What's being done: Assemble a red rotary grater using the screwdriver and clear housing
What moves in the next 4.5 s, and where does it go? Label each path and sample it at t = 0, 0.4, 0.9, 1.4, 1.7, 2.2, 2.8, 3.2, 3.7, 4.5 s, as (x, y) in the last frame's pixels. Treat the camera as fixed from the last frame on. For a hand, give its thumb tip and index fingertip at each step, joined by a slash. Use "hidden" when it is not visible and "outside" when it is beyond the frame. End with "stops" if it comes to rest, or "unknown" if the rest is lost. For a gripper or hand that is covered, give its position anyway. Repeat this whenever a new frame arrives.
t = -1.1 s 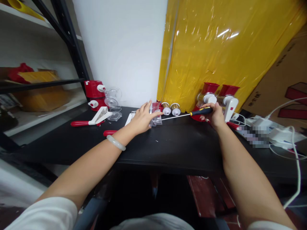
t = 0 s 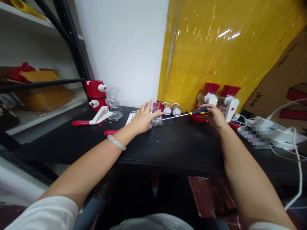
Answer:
right hand: (206, 106)/(203, 107) (208, 105)/(203, 108) (205, 107)/(202, 107) (204, 107)/(202, 108) (206, 106)/(202, 108) (206, 107)/(202, 107) (203, 105)/(204, 112) (204, 107)/(205, 116) (207, 109)/(207, 115) (209, 108)/(208, 113)

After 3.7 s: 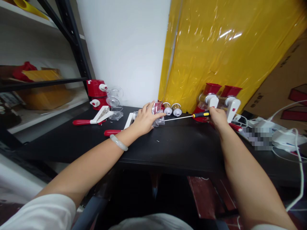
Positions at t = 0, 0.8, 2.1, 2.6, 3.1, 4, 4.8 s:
yellow and black screwdriver: (192, 116) (193, 116) (205, 111) (190, 125) (187, 125) (195, 117) (196, 116)
clear plastic grater housing: (157, 115) (158, 114) (156, 108) (155, 111) (154, 112) (155, 107) (155, 107)
small silver screw: (158, 141) (158, 141) (158, 141) (158, 141) (158, 141) (165, 125) (164, 125)
left hand: (152, 125)/(165, 113) (153, 122)/(166, 111) (156, 121)/(161, 104) (160, 121)/(152, 101) (158, 121)/(151, 100) (167, 133)/(163, 129) (164, 128)/(162, 129)
right hand: (208, 109)/(208, 115) (210, 109)/(209, 113) (226, 105)/(226, 108) (203, 110)/(203, 113) (200, 111)/(199, 114) (213, 106)/(212, 109) unknown

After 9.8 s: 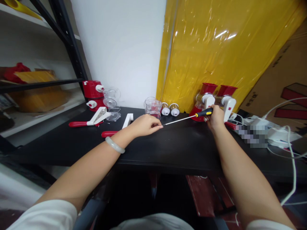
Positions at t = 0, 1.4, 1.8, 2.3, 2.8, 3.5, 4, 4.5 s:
left hand: (162, 127)/(161, 129) (161, 127)/(161, 129) (161, 127)/(161, 129) (161, 127)/(161, 129) (161, 127)/(161, 129) (160, 122)/(159, 120) (162, 126)/(161, 126) (161, 126)/(161, 126)

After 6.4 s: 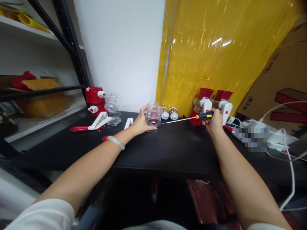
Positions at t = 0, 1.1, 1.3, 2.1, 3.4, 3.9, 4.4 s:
clear plastic grater housing: (153, 116) (155, 114) (155, 114) (156, 117) (157, 118) (156, 120) (155, 123)
left hand: (156, 129)/(149, 105) (146, 124)/(158, 110) (146, 125)/(158, 111) (147, 126)/(162, 113) (148, 126)/(163, 114) (148, 132)/(159, 111) (149, 134)/(160, 110)

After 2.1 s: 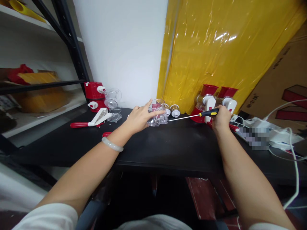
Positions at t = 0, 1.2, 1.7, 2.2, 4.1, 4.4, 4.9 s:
yellow and black screwdriver: hidden (197, 116) (198, 114) (199, 113) hidden (193, 116) (188, 114)
clear plastic grater housing: (157, 114) (158, 114) (157, 117) (156, 119) (156, 119) (153, 120) (148, 120)
left hand: (147, 123)/(163, 110) (148, 122)/(164, 110) (149, 129)/(160, 107) (150, 131)/(162, 107) (154, 129)/(159, 110) (152, 123)/(156, 113) (147, 113)/(149, 112)

